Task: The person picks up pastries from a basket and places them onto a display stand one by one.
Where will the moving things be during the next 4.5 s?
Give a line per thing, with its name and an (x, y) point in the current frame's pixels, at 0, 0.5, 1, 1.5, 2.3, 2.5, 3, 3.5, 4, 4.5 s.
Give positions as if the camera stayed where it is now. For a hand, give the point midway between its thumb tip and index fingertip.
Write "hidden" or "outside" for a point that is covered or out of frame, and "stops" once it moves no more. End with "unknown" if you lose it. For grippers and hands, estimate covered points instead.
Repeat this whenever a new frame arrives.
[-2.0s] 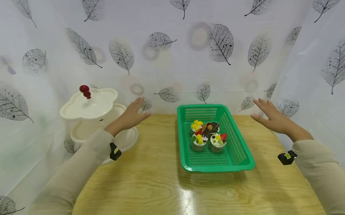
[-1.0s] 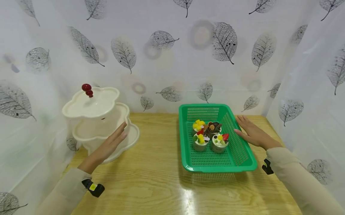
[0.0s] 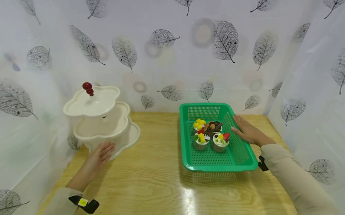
white three-tier display stand: (100, 121) (100, 121) (101, 120) (109, 121) (143, 121) stops
left hand: (106, 142) (89, 135) (94, 135) (103, 136) (137, 136) (138, 136) (137, 135) (138, 134) (139, 135) (166, 143)

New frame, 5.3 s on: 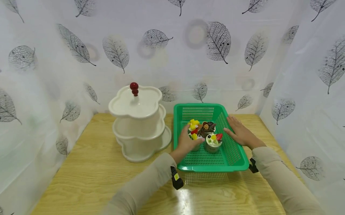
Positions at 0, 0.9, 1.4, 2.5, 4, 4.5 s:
cup pastry with fruit, mint leaf and chocolate disc: (195, 139) (195, 140) (196, 141) (193, 134) (139, 100) (141, 101)
left hand: (196, 130) (195, 139) (195, 141) (193, 132) (138, 98) (141, 100)

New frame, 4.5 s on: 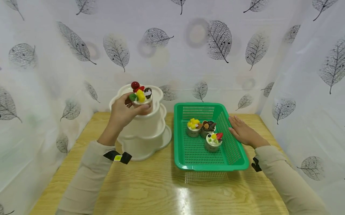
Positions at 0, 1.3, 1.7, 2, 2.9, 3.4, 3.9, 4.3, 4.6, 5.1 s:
left hand: (141, 99) (176, 88) (211, 104) (212, 117) (209, 137) (211, 139) (211, 141) (212, 141) (211, 143) (212, 144)

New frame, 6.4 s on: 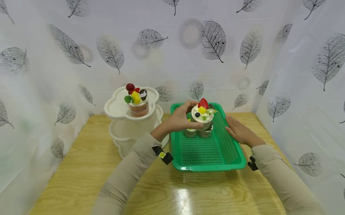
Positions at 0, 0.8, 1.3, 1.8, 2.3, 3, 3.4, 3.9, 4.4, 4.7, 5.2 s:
cup pastry with strawberry and blueberry: (203, 115) (136, 90) (108, 92) (115, 99) stops
left hand: (202, 115) (133, 90) (107, 90) (114, 98) (114, 99) (111, 96) (135, 81) (189, 92) (192, 106) (192, 117) (190, 125)

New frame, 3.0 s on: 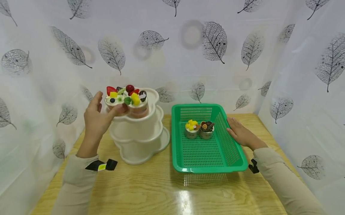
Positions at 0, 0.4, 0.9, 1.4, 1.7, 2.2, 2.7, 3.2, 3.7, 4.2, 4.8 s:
cup pastry with yellow mango cubes: (192, 128) (192, 128) (192, 128) (192, 128) (192, 128) (192, 128) (192, 130) (193, 131) (195, 125) (197, 117) (192, 119)
left hand: (111, 97) (135, 82) (189, 93) (193, 107) (193, 118) (191, 126) (192, 130) (192, 131) (194, 125) (197, 116) (191, 116)

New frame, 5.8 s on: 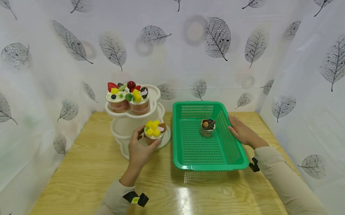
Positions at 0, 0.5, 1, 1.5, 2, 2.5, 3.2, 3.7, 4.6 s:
cup pastry with yellow mango cubes: (154, 132) (144, 129) stops
left hand: (153, 133) (144, 129) (144, 124) (145, 125) (145, 125) (147, 137) (194, 123) (207, 108) (205, 124)

